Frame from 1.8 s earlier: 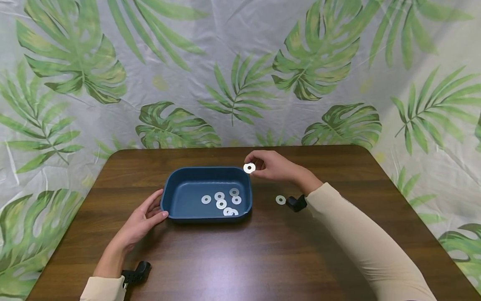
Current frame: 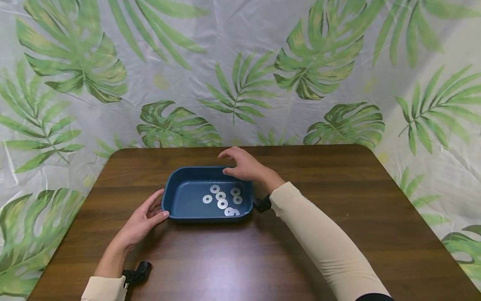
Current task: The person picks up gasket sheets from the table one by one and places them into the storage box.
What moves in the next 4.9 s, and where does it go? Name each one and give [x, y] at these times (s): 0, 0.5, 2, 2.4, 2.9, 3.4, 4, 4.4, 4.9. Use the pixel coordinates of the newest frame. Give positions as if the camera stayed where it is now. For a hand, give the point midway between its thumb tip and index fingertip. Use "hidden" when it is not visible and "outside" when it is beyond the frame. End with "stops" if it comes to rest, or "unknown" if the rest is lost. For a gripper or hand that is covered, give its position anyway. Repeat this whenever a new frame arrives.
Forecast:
silver ring gasket: [282, 200] [282, 200] [282, 200] [281, 200] [282, 199] [283, 199] [282, 198] [276, 182] [265, 178]
right hand: [225, 165] [258, 170] [284, 197] [285, 198] [286, 198] [286, 200] [284, 198] [279, 184] [266, 179]

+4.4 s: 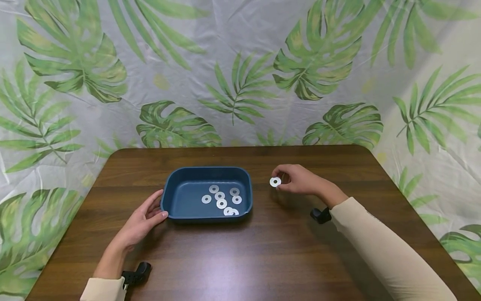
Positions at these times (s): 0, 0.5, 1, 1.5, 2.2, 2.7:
silver ring gasket: [275, 181] [264, 178] [238, 181] [211, 190] [217, 212] [217, 212]
right hand: [278, 184] [265, 179] [241, 182] [214, 191] [216, 188] [248, 187]

